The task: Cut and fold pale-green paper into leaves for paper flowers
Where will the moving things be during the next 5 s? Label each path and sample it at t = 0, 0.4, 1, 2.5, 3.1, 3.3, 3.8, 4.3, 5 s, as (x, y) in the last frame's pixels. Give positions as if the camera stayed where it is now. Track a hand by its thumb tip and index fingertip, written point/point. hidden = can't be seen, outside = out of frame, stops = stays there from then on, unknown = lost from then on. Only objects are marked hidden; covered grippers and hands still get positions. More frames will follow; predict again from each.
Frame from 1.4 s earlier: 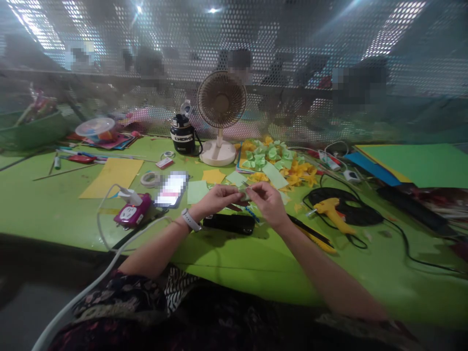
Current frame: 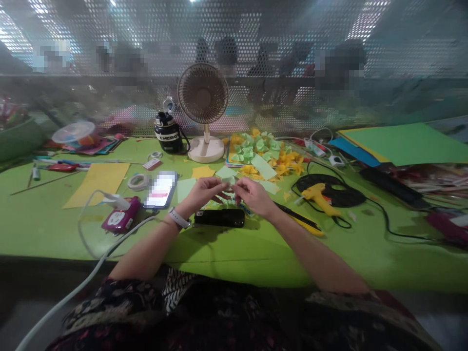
black-handled scissors: hidden (247, 184) (249, 187) (231, 185) stops
small pale-green paper piece: (230, 184) (222, 179) (224, 177) (217, 169) (216, 169) (216, 169) (217, 171) stops
left hand: (231, 184)/(225, 190) (224, 177)/(218, 180) (223, 175)/(219, 181) (216, 168)/(216, 175) (216, 167)/(215, 175) (215, 167)/(213, 175) (218, 170)/(216, 178) stops
right hand: (230, 184)/(237, 191) (257, 193)/(258, 191) (258, 195)/(261, 196) (225, 195)/(235, 195) stops

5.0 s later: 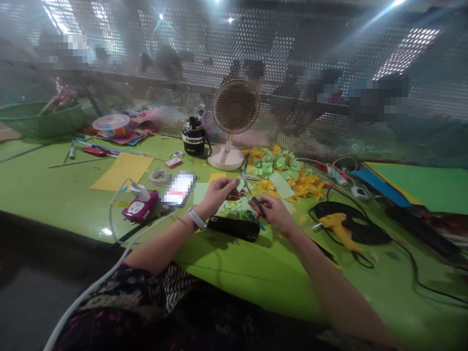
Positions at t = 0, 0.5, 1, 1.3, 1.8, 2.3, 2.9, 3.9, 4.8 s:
right hand: (246, 204)/(257, 209) (246, 204)/(258, 210) (246, 204)/(254, 210) (246, 204)/(254, 210) (246, 204)/(256, 210) (246, 205)/(256, 211) (246, 205)/(256, 210) (247, 205)/(258, 210) (258, 208)/(262, 210)

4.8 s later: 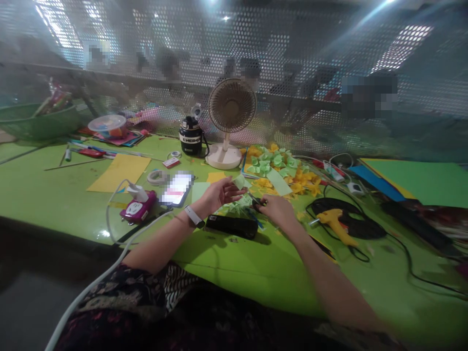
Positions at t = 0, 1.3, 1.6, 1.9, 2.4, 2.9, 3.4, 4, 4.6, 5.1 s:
small pale-green paper piece: (240, 182) (245, 194) (235, 196) (229, 195) hidden hidden hidden hidden hidden hidden
small pale-green paper piece: (286, 204) (286, 204) (286, 204) (281, 202) (284, 202) (252, 193) (245, 194) (252, 191) (255, 192) (260, 190)
left hand: (233, 178)/(235, 184) (238, 191)/(236, 187) (236, 195)/(231, 192) (234, 194)/(226, 196) (234, 190)/(230, 193) (247, 189)/(249, 195) (245, 192)/(243, 195) (246, 187)/(253, 195) (252, 197)/(249, 204) (251, 197)/(248, 203)
right hand: (256, 206)/(261, 208) (253, 194)/(255, 199) (284, 210)/(285, 206) (286, 207)/(285, 205) (292, 205)/(288, 207) (252, 204)/(248, 201) (249, 204)/(242, 199) (257, 195)/(254, 189) stops

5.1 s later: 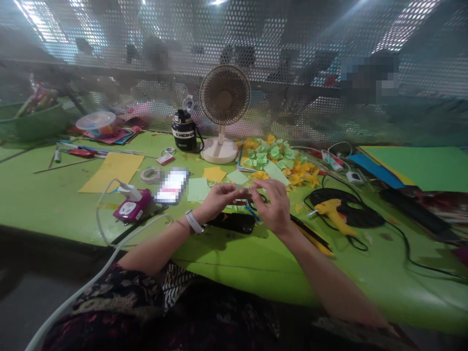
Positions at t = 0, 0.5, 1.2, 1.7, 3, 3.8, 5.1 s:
small pale-green paper piece: (248, 186) (252, 186) (255, 186) (256, 187) (250, 198) (247, 196) (230, 195)
right hand: (254, 189)/(251, 182) (248, 190)/(255, 194) (251, 186)/(254, 191) (249, 188)/(254, 196) (245, 196)/(247, 198) (245, 197)/(250, 201) (248, 198)/(241, 195)

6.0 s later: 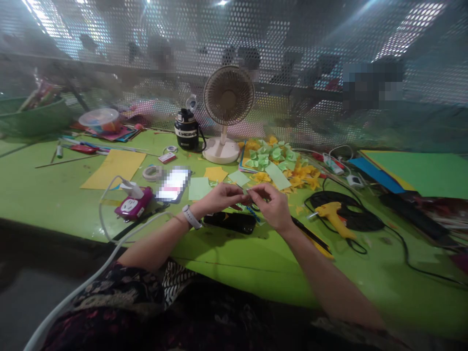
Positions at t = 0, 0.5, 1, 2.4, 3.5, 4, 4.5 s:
black-handled scissors: hidden hidden hidden hidden (258, 196) (256, 184) (250, 189)
small pale-green paper piece: (246, 191) (246, 191) (246, 191) (246, 192) (241, 182) (240, 178) (238, 177)
left hand: (251, 197)/(248, 202) (250, 197)/(249, 202) (250, 198)/(248, 203) (248, 190)/(242, 194) (241, 183)/(236, 180) (238, 177)/(233, 177) (234, 173)/(231, 175)
right hand: (248, 192)/(249, 193) (248, 192)/(249, 193) (248, 192)/(249, 193) (247, 191)/(251, 200) (264, 208)/(269, 208) (253, 195)/(258, 193) (245, 197)/(254, 197)

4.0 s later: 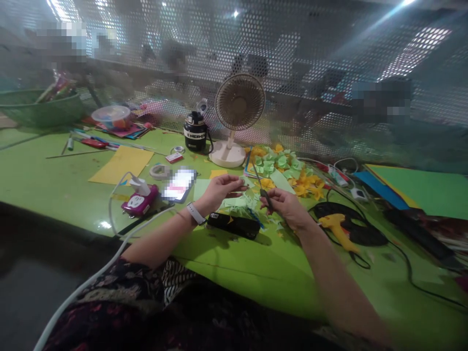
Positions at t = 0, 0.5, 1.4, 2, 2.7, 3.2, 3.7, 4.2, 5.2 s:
right hand: (259, 200)/(264, 199) (251, 202)/(259, 202) (251, 205)/(258, 204) stops

